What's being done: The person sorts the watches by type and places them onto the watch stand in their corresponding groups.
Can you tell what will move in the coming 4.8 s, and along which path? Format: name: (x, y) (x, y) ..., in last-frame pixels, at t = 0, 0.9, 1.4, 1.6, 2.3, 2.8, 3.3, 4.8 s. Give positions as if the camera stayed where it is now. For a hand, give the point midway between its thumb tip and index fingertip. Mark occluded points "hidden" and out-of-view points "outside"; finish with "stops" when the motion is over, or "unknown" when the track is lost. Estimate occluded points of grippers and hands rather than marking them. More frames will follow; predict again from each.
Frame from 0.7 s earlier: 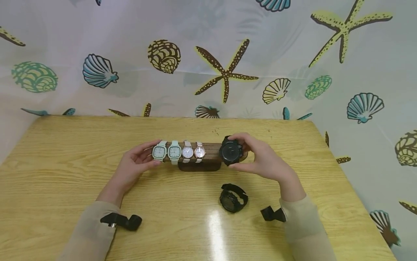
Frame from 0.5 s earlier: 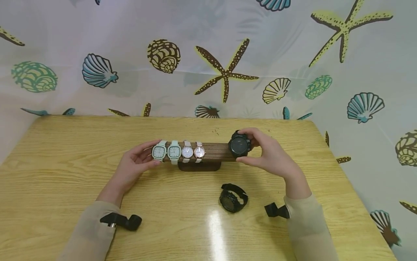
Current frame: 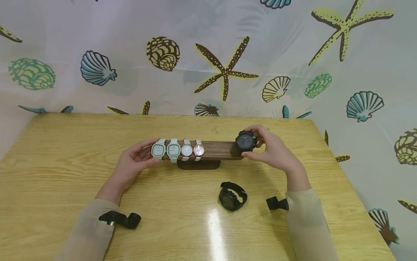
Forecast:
black digital watch: (245, 141) (242, 149) (238, 149) (236, 149) (216, 148) stops
black digital watch: (231, 196) (231, 196) (231, 196) (231, 196) (231, 196) (231, 196) (231, 196) (237, 185)
right hand: (230, 142) (226, 148) (222, 148) (219, 148) (204, 147) (205, 150) (205, 182) (219, 182)

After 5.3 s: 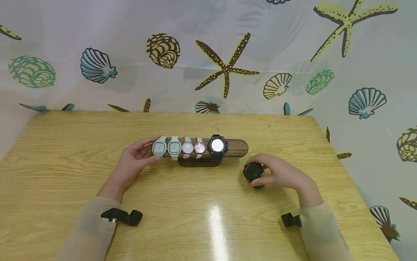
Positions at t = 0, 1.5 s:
black digital watch: (253, 172) (238, 146)
right hand: (234, 169) (221, 145)

